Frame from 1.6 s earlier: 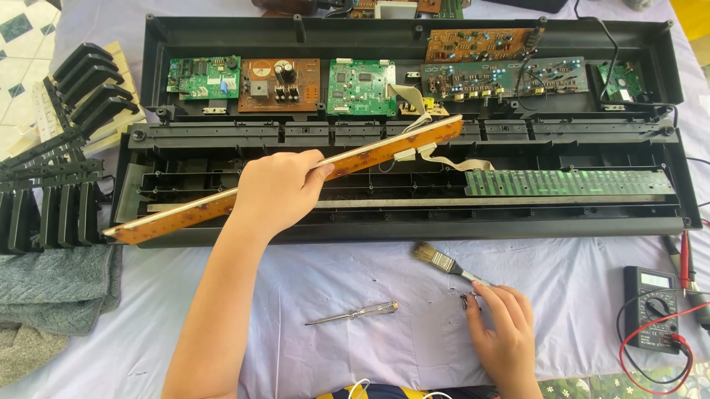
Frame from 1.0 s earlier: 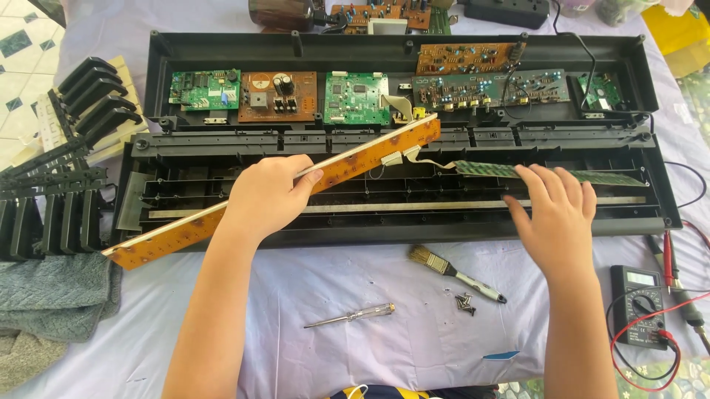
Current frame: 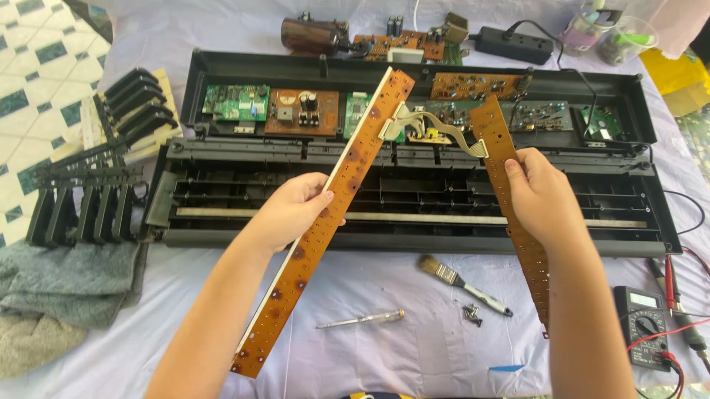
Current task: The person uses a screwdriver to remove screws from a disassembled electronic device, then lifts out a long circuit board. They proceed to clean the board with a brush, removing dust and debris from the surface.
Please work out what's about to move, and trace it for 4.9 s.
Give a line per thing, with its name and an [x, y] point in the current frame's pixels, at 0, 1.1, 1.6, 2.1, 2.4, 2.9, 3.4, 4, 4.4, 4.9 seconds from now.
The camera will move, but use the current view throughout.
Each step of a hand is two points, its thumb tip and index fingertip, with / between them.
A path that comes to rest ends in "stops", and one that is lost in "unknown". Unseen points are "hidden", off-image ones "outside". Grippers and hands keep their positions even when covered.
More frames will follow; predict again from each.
long orange circuit board with white edge: [331, 211] [336, 236] [344, 235] [344, 232] stops
shorter orange and green circuit board: [521, 211] [394, 246] [423, 244] stops
paintbrush: [463, 284] [463, 284] [463, 284] [463, 284] [463, 284] [463, 285] [524, 286] [462, 303] [476, 284] [369, 231]
left hand: [332, 192]/[347, 198] [330, 223]/[343, 203] [331, 224]/[331, 206] [336, 227]/[341, 210] [332, 226]/[339, 210] [310, 224]/[330, 209] [317, 223]/[329, 210] [305, 232]/[309, 239] [319, 263]/[308, 281] [321, 257]/[333, 274]
right hand: [513, 163]/[509, 173] [403, 201]/[397, 201] [433, 201]/[442, 194] [440, 210]/[452, 196] [464, 276]/[460, 254] [470, 293]/[466, 283] [539, 305]/[531, 284] [476, 321]/[476, 306] [488, 312]/[487, 287] [376, 246]/[370, 241]

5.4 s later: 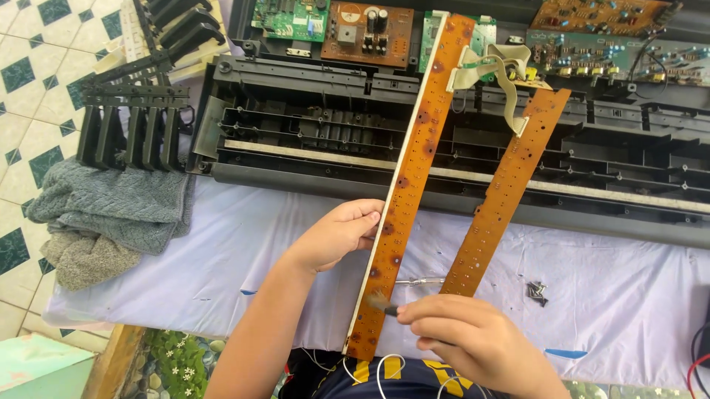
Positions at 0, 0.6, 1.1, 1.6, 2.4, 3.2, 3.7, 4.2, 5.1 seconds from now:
long orange circuit board with white edge: [410, 181] [410, 188] [410, 200] [413, 194] stops
paintbrush: [404, 314] [418, 305] [385, 397] [402, 381] [455, 244] [454, 189] [451, 198] [452, 197] [441, 214]
left hand: [380, 213]/[403, 225] [383, 217]/[403, 220] [384, 228]/[385, 243] [393, 220]/[390, 238] [387, 197]/[370, 227] [403, 224]/[394, 224] [402, 224]/[386, 227] [399, 224]/[384, 227] [399, 225]/[398, 219]
right hand: [420, 339]/[414, 331] [434, 339]/[416, 339] outside outside [477, 262]/[466, 264] [466, 207]/[457, 200] [467, 232]/[455, 229] [487, 225]/[470, 221] [478, 240]/[464, 238]

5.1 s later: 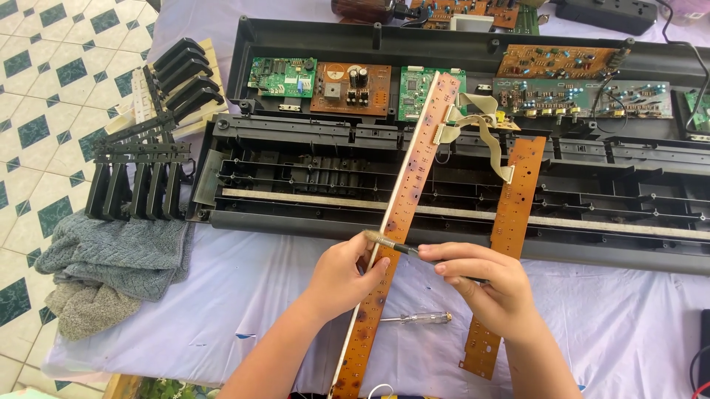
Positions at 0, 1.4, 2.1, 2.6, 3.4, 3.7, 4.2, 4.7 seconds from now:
paintbrush: [415, 252] [448, 199] [420, 140] [406, 194] [416, 170] [454, 76] [408, 194] [476, 82]
left hand: [384, 262]/[383, 256] [384, 264]/[380, 260] [388, 262]/[380, 263] [388, 258]/[374, 268] stops
right hand: [451, 276]/[438, 274] [458, 227]/[446, 220] [424, 150]/[408, 140] [413, 183]/[404, 183] [425, 161]/[415, 159] [450, 88]/[437, 72] [408, 207]/[394, 194] [491, 68]/[485, 57]

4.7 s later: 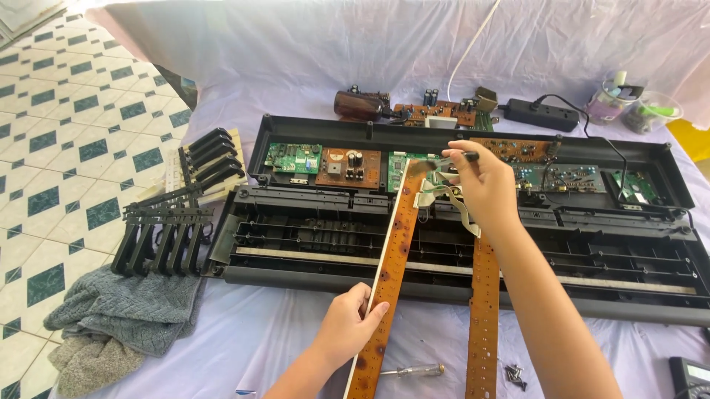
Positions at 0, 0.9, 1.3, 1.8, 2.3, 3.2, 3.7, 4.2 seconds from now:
paintbrush: [446, 163] [385, 392] outside outside [414, 351] [434, 176] [410, 292] [440, 194]
left hand: [384, 305]/[369, 316] [367, 291]/[365, 314] [368, 291]/[370, 314] [366, 292]/[369, 314] [365, 291]/[369, 314] [374, 295]/[378, 308] stops
right hand: [455, 154]/[450, 147] outside outside outside [437, 384]/[430, 371] [436, 192]/[430, 182] [425, 319]/[413, 308] [455, 203]/[444, 187]

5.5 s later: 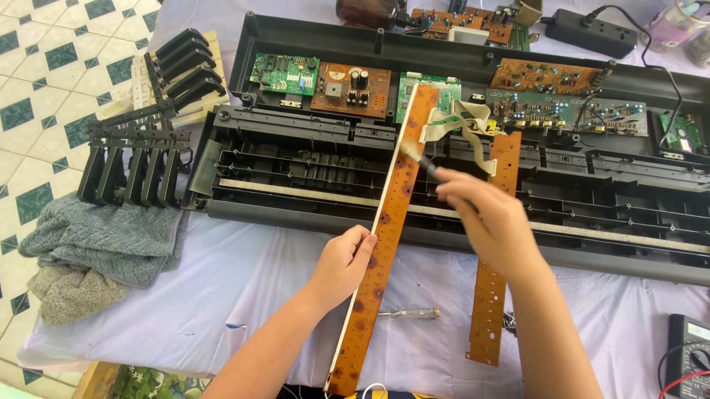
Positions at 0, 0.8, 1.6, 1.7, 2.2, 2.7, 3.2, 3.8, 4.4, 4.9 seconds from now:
long orange circuit board with white edge: [388, 231] [392, 229] [395, 249] [395, 254] [393, 248] stops
paintbrush: [435, 174] [459, 157] [452, 201] [449, 204] [432, 226] [434, 227] [429, 226] stops
black smartphone: hidden hidden hidden hidden hidden [253, 381] [264, 388] [262, 390] [245, 394] [247, 391]
left hand: [370, 237]/[376, 253] [372, 238]/[372, 256] [377, 247]/[374, 261] [378, 250]/[375, 263] [162, 390]/[126, 390] [230, 368]/[244, 352] [219, 375]/[245, 361] [222, 377]/[237, 359] [215, 386]/[228, 373] [248, 378]/[235, 368]
right hand: [452, 196]/[437, 196] [484, 168]/[469, 164] [478, 205]/[449, 189] [475, 216]/[446, 200] [465, 239]/[437, 228] [471, 241]/[440, 229] [470, 239]/[438, 230] [475, 234]/[442, 223] stops

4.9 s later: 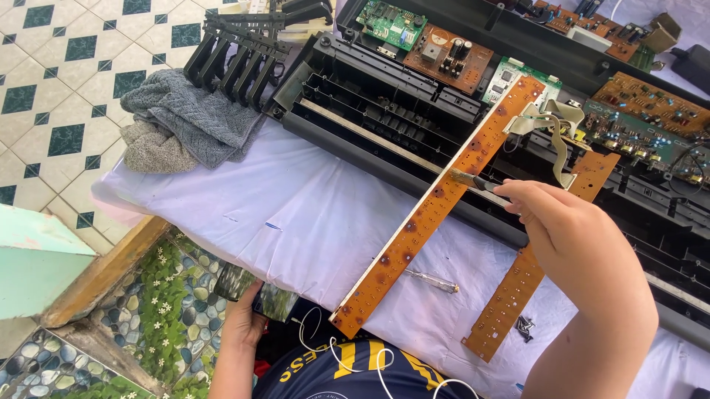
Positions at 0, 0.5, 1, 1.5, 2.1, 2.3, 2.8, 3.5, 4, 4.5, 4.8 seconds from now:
long orange circuit board with white edge: [442, 203] [442, 203] [442, 203] [442, 203] [442, 203] [440, 205] [437, 206] [442, 196] [446, 191] [446, 191] [463, 180]
paintbrush: [488, 186] [491, 187] [489, 187] [504, 187] [587, 128] [592, 99] [483, 170] [453, 231] [402, 323] [552, 314] [535, 310]
black smartphone: [256, 293] [265, 293] [273, 291] hidden hidden hidden hidden hidden hidden hidden hidden
left hand: [261, 281]/[252, 271] [236, 277]/[254, 263] [235, 268]/[262, 255] [236, 264]/[256, 255] [322, 260]/[292, 214] [386, 250]/[378, 209] [390, 255]/[398, 229] [384, 226]/[401, 223] [394, 240]/[393, 222] [392, 241]/[401, 232] [462, 279]/[472, 254]
right hand: [533, 208]/[503, 190] [535, 210]/[502, 193] [529, 209]/[497, 195] [543, 201]/[508, 182] [608, 142]/[631, 110] [598, 116]/[603, 90] [492, 192]/[477, 172] [461, 268]/[454, 255] [423, 330]/[417, 327] [560, 353]/[554, 341] [543, 348]/[536, 335]

